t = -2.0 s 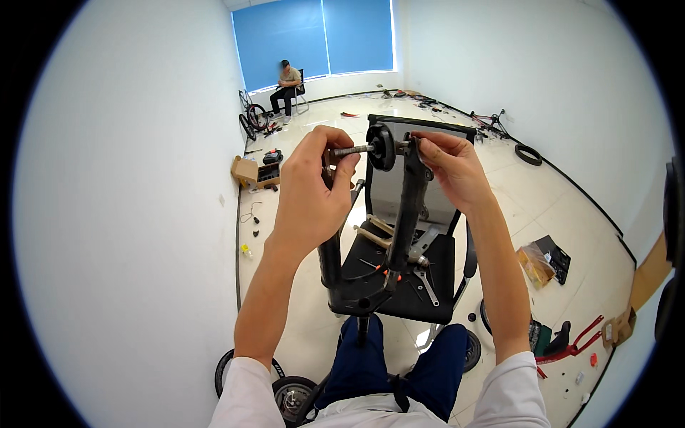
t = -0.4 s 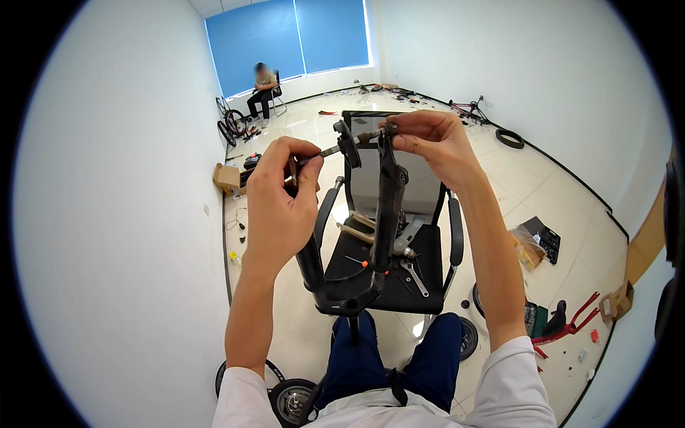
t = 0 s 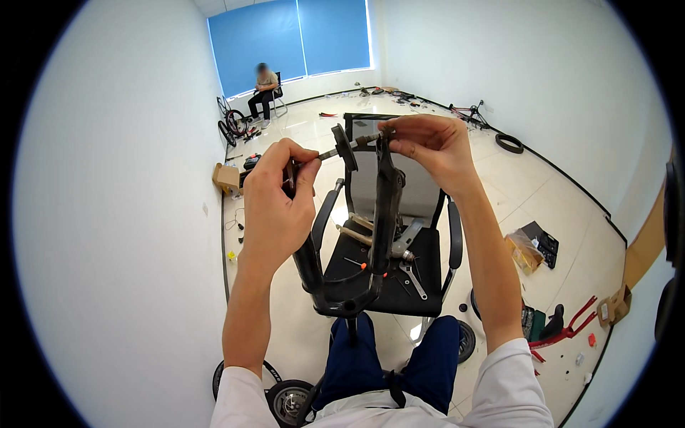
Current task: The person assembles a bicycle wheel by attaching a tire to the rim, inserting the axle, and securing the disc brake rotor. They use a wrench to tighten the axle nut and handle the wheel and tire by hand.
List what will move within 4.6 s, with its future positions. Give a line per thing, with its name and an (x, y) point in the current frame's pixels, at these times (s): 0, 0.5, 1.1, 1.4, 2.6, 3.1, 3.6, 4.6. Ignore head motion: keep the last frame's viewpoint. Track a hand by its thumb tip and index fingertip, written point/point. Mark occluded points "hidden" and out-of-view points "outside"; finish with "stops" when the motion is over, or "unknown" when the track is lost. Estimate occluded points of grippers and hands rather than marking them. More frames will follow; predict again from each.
black suspension fork: (349, 244) (345, 241) (337, 240) (334, 242) (339, 249) (327, 244) stops
axle with black round hub cap: (345, 148) (343, 139) (328, 135) (325, 134) (346, 145) (331, 148) (336, 146) (318, 138)
left hand: (308, 163)/(310, 164) (323, 152)/(320, 153) (315, 153)/(315, 151) (312, 153)/(314, 149) (328, 157)/(329, 153) (314, 176)/(311, 153) (312, 172)/(302, 145) (302, 168)/(288, 136)
right hand: (392, 146)/(386, 123) (392, 130)/(378, 115) (367, 106)/(365, 105) (361, 111)/(359, 110) (382, 125)/(373, 123) (364, 130)/(350, 129) (365, 135)/(348, 131) (347, 127)/(332, 122)

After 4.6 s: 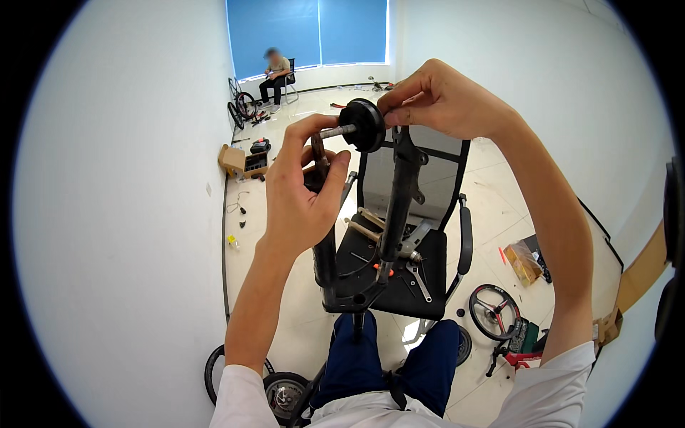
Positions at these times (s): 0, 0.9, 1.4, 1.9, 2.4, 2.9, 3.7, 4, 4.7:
axle with black round hub cap: (361, 125) (357, 126) (354, 123) (362, 132) (348, 136) (355, 138) (361, 133) (364, 134) (395, 127)
left hand: (341, 156)/(330, 119) (342, 157)/(327, 122) (338, 157)/(320, 122) (343, 161)/(327, 134) (316, 159)/(310, 133) (326, 163)/(303, 149) (330, 165)/(314, 151) (334, 162)/(316, 136) (338, 146)/(337, 136)
right hand: (392, 118)/(375, 111) (384, 120)/(366, 110) (386, 117)/(369, 112) (391, 126)/(377, 118) (404, 114)/(386, 119) (416, 119)/(414, 129) (409, 118)/(397, 122) (396, 142)/(386, 116) (401, 154)/(394, 108)

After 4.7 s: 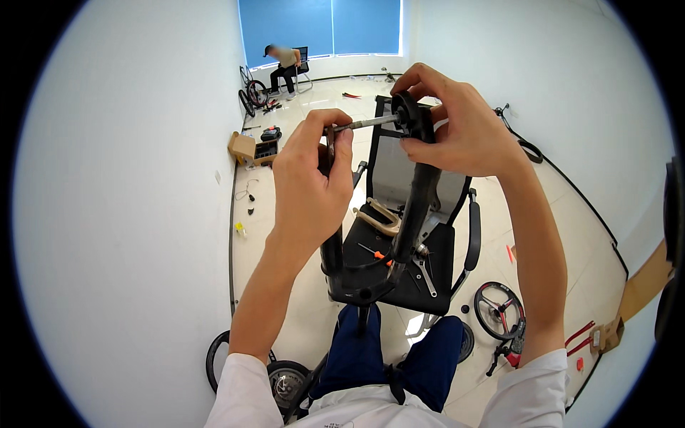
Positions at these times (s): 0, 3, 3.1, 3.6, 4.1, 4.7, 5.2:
black suspension fork: (370, 235) hidden (353, 211) (390, 232) (377, 233) (377, 240) (371, 243)
axle with black round hub cap: (405, 117) hidden hidden (516, 73) (436, 41) (388, 102) (391, 107)
small black spoked wheel: (464, 342) (481, 347) (520, 335) (547, 108) (483, 57) (432, 97) (415, 108)
right hand: (410, 144)/(404, 97) (499, 337)/(500, 334) (527, 326)/(528, 322) (556, 118)/(556, 88) (505, 32)/(476, 47) (449, 60)/(431, 72) (423, 91)/(411, 92)

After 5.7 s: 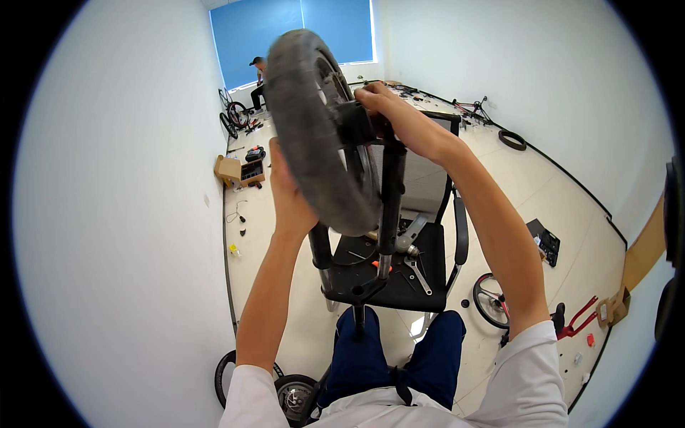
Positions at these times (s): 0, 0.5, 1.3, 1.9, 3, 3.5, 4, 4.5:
black suspension fork: (355, 246) (356, 245) (356, 248) (342, 245) (336, 230) (289, 240) (277, 253) (326, 237)
axle with black round hub cap: (362, 121) (358, 121) (359, 125) (338, 131) hidden hidden hidden hidden
small black spoked wheel: (323, 131) (324, 131) (320, 138) (298, 156) (536, 137) (464, 359) (457, 362) hidden
left hand: (329, 162)/(312, 140) (326, 170)/(304, 133) (324, 163)/(299, 135) (296, 158)/(295, 147) (307, 145)/(305, 161) (233, 151)/(247, 135) (260, 126)/(276, 131) (312, 153)/(300, 181)
right hand: (360, 98)/(361, 102) (365, 116)/(356, 115) (367, 131)/(355, 110) (339, 157)/(335, 117) (548, 139)/(538, 130) (465, 359)/(470, 362) (453, 364)/(467, 364) (422, 278)/(419, 255)

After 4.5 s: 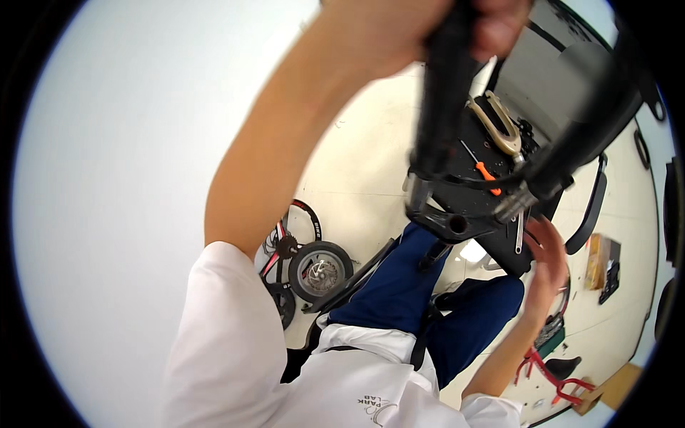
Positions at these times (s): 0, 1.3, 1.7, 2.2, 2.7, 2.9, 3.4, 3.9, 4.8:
black suspension fork: (492, 160) (528, 172) (529, 194) (524, 193) (527, 183) (569, 188) (578, 221) (581, 227) (567, 224)
silver wheel with tire and brake rotor: (320, 272) (329, 277) (329, 276) (312, 230) hidden hidden hidden hidden hidden
right hand: (536, 259)/(545, 219) (494, 212)/(498, 226) (491, 240)/(494, 249) (480, 281)/(489, 274) (478, 270)/(492, 257) (506, 263)/(519, 254) (516, 274)/(529, 269) (520, 267)/(529, 268) (518, 265)/(528, 265)

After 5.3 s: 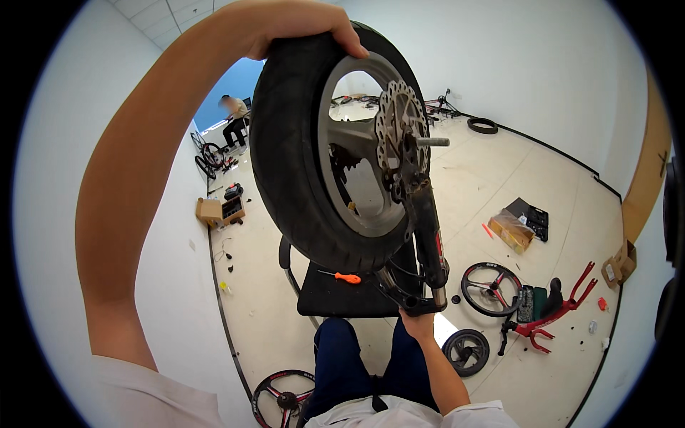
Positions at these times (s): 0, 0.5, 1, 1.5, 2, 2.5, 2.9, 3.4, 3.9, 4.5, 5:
black suspension fork: (417, 259) (417, 258) (415, 257) (397, 256) (395, 251) (399, 247) (400, 249) (423, 249) (430, 246) (439, 245) (438, 257)
silver wheel with tire and brake rotor: (342, 144) (319, 136) (316, 137) (313, 131) (301, 125) (304, 135) (300, 140) (353, 129) (467, 113) (481, 113) (492, 118)
left hand: (369, 55)/(341, 60) (342, 34)/(320, 47) (338, 39)/(311, 47) (327, 44)/(311, 49) (306, 47)/(294, 49) (302, 61)/(283, 62) (308, 61)/(290, 61) outside/(330, 42) (366, 112)/(375, 114) (377, 116)/(384, 117) (371, 125)/(374, 128)
right hand: (398, 307)/(405, 299) (402, 304)/(408, 298) (398, 309)/(411, 291) (396, 303)/(404, 296) (396, 302)/(405, 293) (397, 301)/(409, 293) (396, 301)/(407, 294) (403, 303)/(411, 294) (410, 306)/(417, 304) (413, 311)/(417, 310) (413, 312)/(419, 311)

